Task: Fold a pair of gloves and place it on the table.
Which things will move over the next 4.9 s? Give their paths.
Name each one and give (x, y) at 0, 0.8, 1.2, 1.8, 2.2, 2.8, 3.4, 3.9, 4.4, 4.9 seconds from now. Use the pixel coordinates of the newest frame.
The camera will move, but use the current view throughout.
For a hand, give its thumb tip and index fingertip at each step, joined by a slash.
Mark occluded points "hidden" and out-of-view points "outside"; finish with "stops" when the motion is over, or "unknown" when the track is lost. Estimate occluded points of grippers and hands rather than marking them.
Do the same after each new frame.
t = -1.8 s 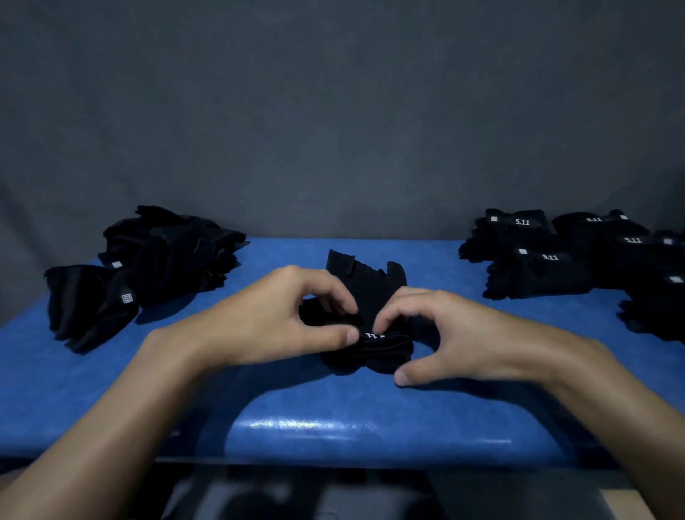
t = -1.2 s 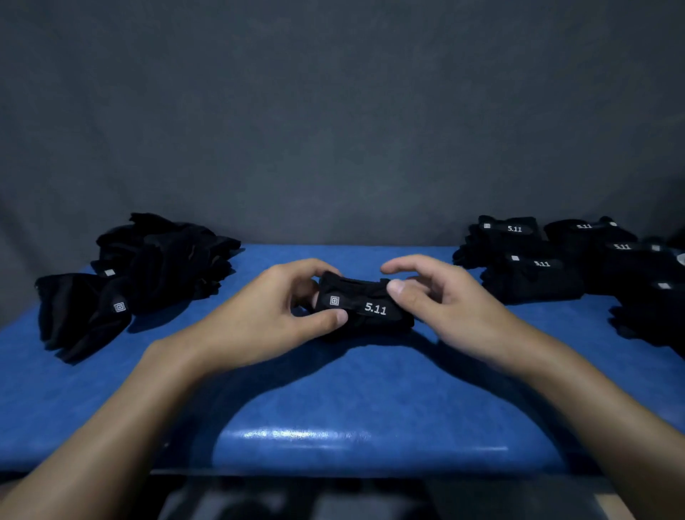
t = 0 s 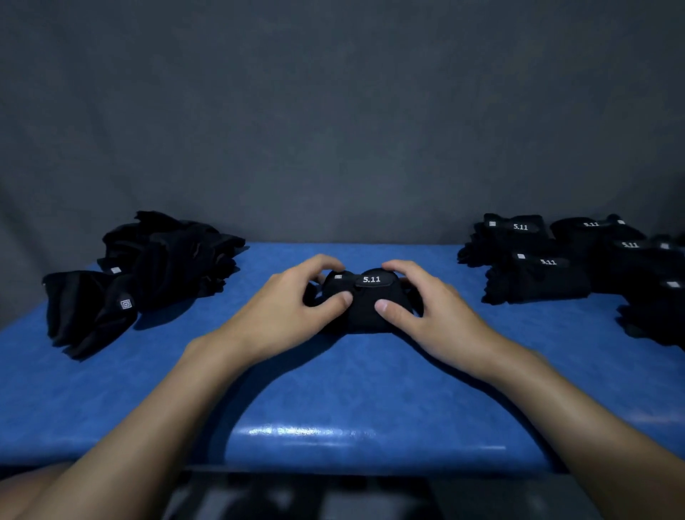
pair of black fingerless gloves: (364, 301) (534, 342) (560, 327) (569, 319) (577, 316) (585, 316) stops
black fingerless glove: (166, 270) (166, 270) (166, 270) (166, 270) (166, 270) (166, 270) (166, 270) (153, 294) (169, 272) (205, 246)
left hand: (350, 294)/(347, 275) (532, 376)/(519, 307) (575, 356)/(546, 291) (572, 335)/(546, 294) (576, 327)/(547, 282) (359, 277)/(342, 261) (105, 266)/(96, 251) (110, 282)/(110, 274) (148, 260)/(148, 265) (145, 202)/(154, 216)
right hand: (377, 303)/(378, 265) (566, 374)/(556, 300) (596, 343)/(592, 284) (603, 331)/(605, 275) (612, 326)/(613, 268) (426, 289)/(422, 264) (171, 294)/(170, 274) (173, 285)/(167, 286) (178, 287)/(182, 238) (228, 232)/(226, 223)

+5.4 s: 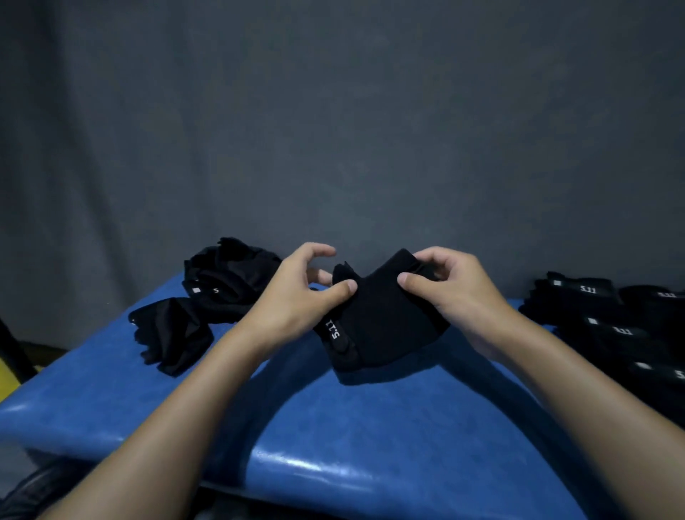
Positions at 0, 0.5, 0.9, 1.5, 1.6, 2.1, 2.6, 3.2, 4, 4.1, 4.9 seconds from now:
black fingerless glove: (380, 314) (400, 341) (407, 322) (418, 314) (418, 305) (403, 344) (398, 338) (413, 357) (401, 348) (399, 347) (403, 352)
left hand: (355, 281)/(337, 250) (407, 371)/(397, 336) (383, 304)/(383, 311) (391, 293)/(394, 304) (388, 284)/(391, 299) (400, 327)/(391, 309) (398, 339)/(400, 324) (410, 354)/(397, 316) (407, 366)/(390, 323) (403, 368)/(384, 322) (393, 352)/(381, 313)
right hand: (398, 275)/(398, 269) (413, 345)/(408, 328) (425, 335)/(423, 327) (441, 280)/(435, 273) (441, 295)/(439, 263) (424, 331)/(430, 311) (405, 388)/(423, 366) (451, 376)/(453, 381) (421, 352)/(416, 330) (414, 363)/(411, 335) (410, 362)/(402, 319)

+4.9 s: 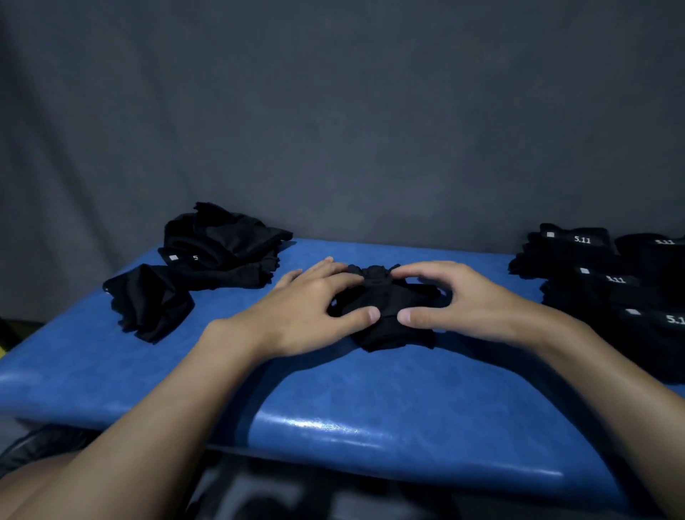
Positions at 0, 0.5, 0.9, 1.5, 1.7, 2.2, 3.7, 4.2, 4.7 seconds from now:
black fingerless glove: (149, 301) (147, 304) (146, 307) (210, 267) (251, 259) (357, 267) (410, 256) (447, 243) (453, 245)
left hand: (375, 309)/(367, 273) (214, 250)/(214, 234) (152, 283)/(147, 263) (187, 227)/(191, 231) (228, 209)/(238, 225) (330, 238)/(333, 210) (381, 230)/(379, 201) (413, 231)/(417, 210) (449, 225)/(421, 162)
right hand: (394, 319)/(387, 277) (250, 298)/(242, 276) (184, 312)/(180, 284) (230, 247)/(226, 253) (279, 235)/(275, 246) (377, 249)/(379, 236) (418, 224)/(415, 215) (451, 208)/(450, 191) (475, 208)/(480, 193)

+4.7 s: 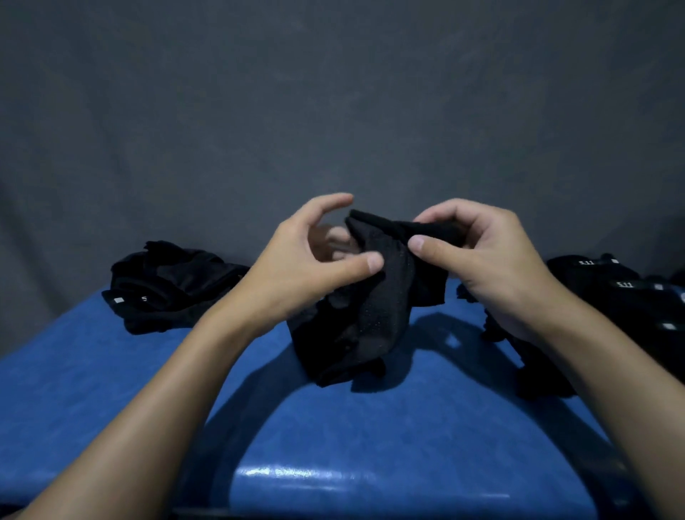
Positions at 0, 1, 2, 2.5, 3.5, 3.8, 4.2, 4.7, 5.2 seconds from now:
black fingerless glove: (321, 345) (353, 343) (323, 334) (340, 320) (315, 325) (305, 327) (309, 338) (305, 341) (304, 350)
black fingerless glove: (387, 281) (419, 340) (399, 335) (400, 331) (398, 311) (397, 321) stops
left hand: (384, 262)/(359, 203) (373, 316)/(360, 289) (349, 366)/(335, 306) (364, 307)/(363, 293) (319, 348)/(315, 302) (305, 354)/(307, 327) (297, 340)/(305, 337) (297, 366)/(300, 318) (180, 282)/(181, 261)
right hand: (407, 245)/(410, 232) (412, 345)/(439, 333) (382, 361)/(394, 315) (381, 346)/(391, 316) (368, 320)/(377, 289) (329, 359)/(336, 332) (333, 352)/(345, 357) (314, 349)/(311, 308) (215, 308)/(213, 291)

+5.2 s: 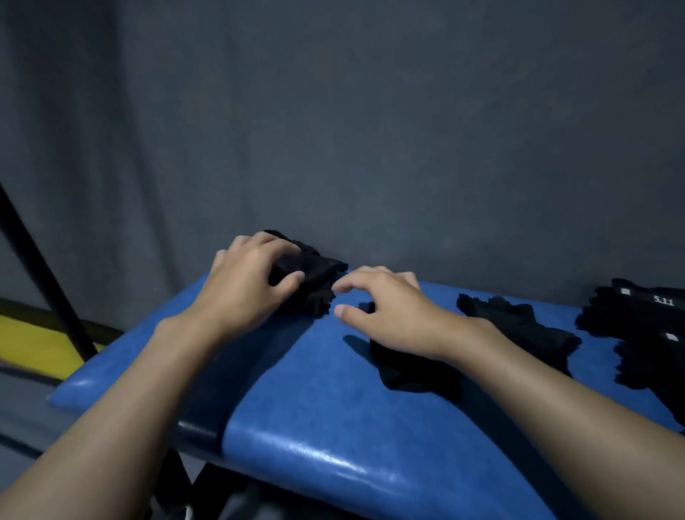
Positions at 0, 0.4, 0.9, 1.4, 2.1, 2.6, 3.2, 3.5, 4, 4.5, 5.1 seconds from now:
black fingerless glove: (308, 268) (285, 265) (279, 271) (344, 259) (442, 278) (469, 282) (468, 313) (465, 300) (462, 310) (439, 303) (421, 325)
left hand: (301, 273)/(301, 252) (261, 281)/(270, 264) (265, 273)/(274, 247) (334, 230)/(344, 223) (417, 257)/(410, 231) (440, 266)/(430, 222) (441, 277)/(446, 259) (424, 260)/(420, 264) (445, 262)/(438, 262) (406, 251)/(374, 233) (392, 299)/(388, 282)
right hand: (333, 302)/(328, 285) (278, 305)/(270, 287) (301, 277)/(293, 250) (363, 263)/(373, 230) (475, 266)/(476, 257) (479, 263)/(483, 258) (478, 283)/(475, 279) (484, 282)/(482, 272) (466, 286)/(486, 274) (464, 281)/(483, 285) (443, 317)/(439, 309)

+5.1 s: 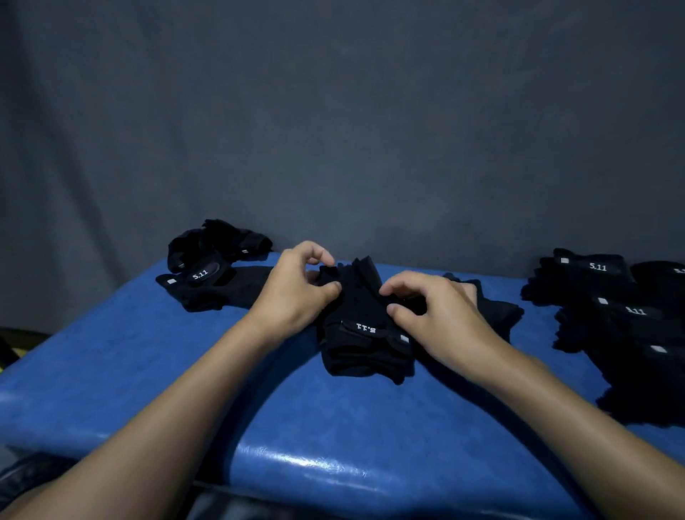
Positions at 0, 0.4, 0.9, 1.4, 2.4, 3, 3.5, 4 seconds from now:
black fingerless glove: (364, 361) (364, 361) (364, 361) (364, 361) (364, 361) (364, 361) (364, 361) (359, 376)
black fingerless glove: (362, 307) (364, 307) (366, 308) (368, 313) (361, 321) (364, 317) (365, 323) (362, 328)
left hand: (338, 282)/(332, 265) (342, 277)/(345, 272) (364, 363)/(382, 320) (352, 310)/(358, 310) (352, 333)/(338, 288) (357, 340)/(345, 297) (343, 335)/(346, 312) (340, 371)/(360, 327)
right hand: (387, 297)/(382, 289) (396, 290)/(391, 282) (415, 320)/(411, 313) (394, 295)/(384, 276) (379, 328)/(380, 290) (380, 323)/(381, 286) (391, 312)/(382, 299) (372, 398)/(356, 348)

